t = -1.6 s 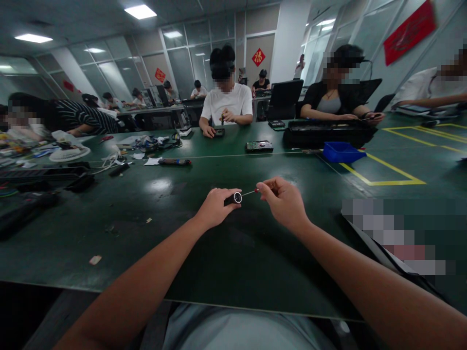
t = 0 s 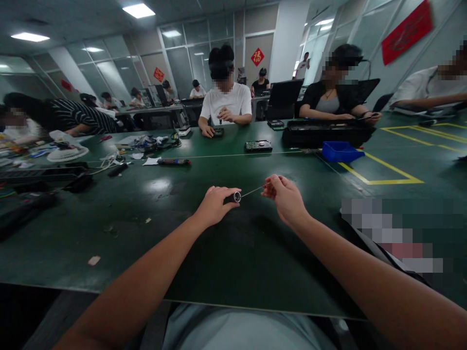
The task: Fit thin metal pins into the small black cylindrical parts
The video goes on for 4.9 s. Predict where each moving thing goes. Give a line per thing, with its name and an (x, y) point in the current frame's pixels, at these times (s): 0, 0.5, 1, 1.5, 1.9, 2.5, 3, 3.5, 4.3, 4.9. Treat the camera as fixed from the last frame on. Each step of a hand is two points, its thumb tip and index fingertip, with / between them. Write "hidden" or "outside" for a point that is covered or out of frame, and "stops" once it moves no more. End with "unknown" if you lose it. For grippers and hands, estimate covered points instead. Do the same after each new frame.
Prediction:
right hand: (270, 174)/(267, 181) (263, 179)/(260, 184) (260, 185)/(257, 190) (268, 175)/(264, 183) (267, 176)/(263, 182) (256, 185)/(259, 192) (261, 184)/(255, 185) (260, 182)/(257, 185) (265, 178)/(261, 184) (266, 180)/(263, 185)

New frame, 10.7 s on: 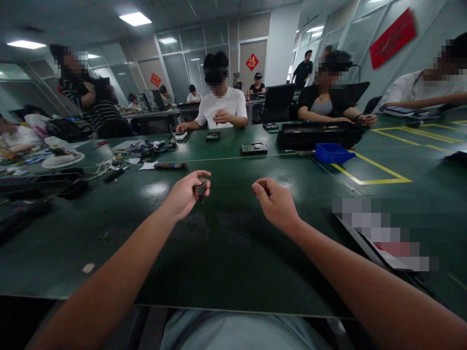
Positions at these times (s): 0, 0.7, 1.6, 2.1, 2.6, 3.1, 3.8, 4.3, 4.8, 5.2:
black cylindrical part with silver rim: (200, 188) (234, 206) (228, 199) stops
left hand: (203, 184)/(209, 176) (235, 212)/(242, 204) (233, 204)/(237, 192) (232, 204)/(236, 191) (233, 205)/(237, 193) stops

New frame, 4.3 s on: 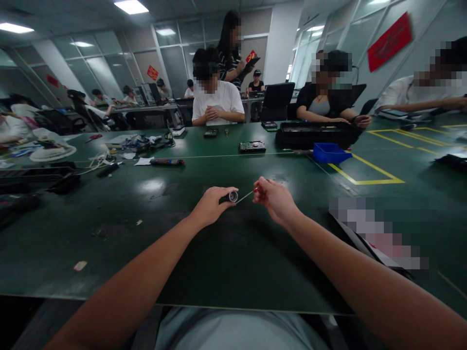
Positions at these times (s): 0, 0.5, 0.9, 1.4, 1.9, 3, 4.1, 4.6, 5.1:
right hand: (258, 175)/(256, 185) (259, 177)/(256, 181) (252, 180)/(258, 193) (249, 189)/(248, 189) (255, 182)/(247, 179) (262, 174)/(258, 182) (253, 180)/(257, 191) (251, 188)/(248, 189) (254, 185)/(247, 185)

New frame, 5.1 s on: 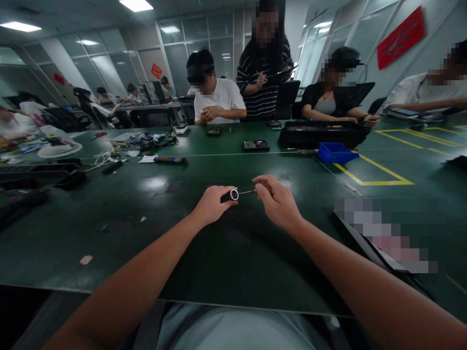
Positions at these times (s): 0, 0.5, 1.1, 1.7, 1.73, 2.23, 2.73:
black cylindrical part with silver rim: (230, 195) (231, 196) (229, 194) (228, 185) (229, 186) (269, 197) (260, 192)
thin metal pin tool with red handle: (251, 192) (252, 192) (255, 191) (267, 172) (267, 172) (272, 169) (273, 169)
small dark insert piece: hidden hidden (239, 198) (275, 201) (275, 201) (275, 200) hidden
left hand: (236, 202)/(238, 190) (237, 202)/(237, 190) (234, 200)/(238, 188) (235, 188)/(234, 182) (238, 188)/(236, 184) (275, 201)/(274, 197) (269, 197)/(266, 196)
right hand: (258, 184)/(252, 184) (261, 182)/(254, 182) (267, 174)/(263, 183) (282, 167)/(278, 166) (282, 167)/(278, 166) (289, 166)/(284, 163) (288, 167)/(284, 164)

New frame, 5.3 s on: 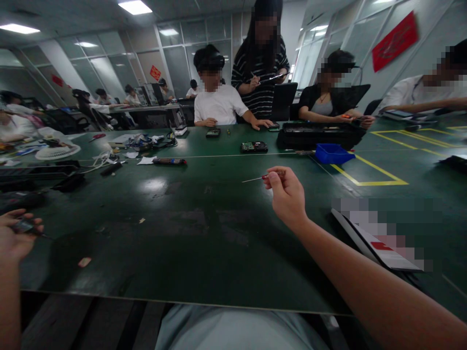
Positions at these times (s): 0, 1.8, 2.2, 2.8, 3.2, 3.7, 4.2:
black cylindrical part with silver rim: hidden hidden (44, 215) (173, 180) (236, 204) (222, 195) (227, 196)
thin metal pin tool with red handle: (259, 178) (258, 179) (257, 180) (253, 187) (260, 196) (248, 188) (246, 189)
right hand: (271, 174)/(267, 172) (270, 174)/(265, 173) (268, 175)/(264, 174) (261, 177)/(259, 182) (261, 177)/(263, 189) (259, 180)/(256, 179) (254, 183)/(252, 183)

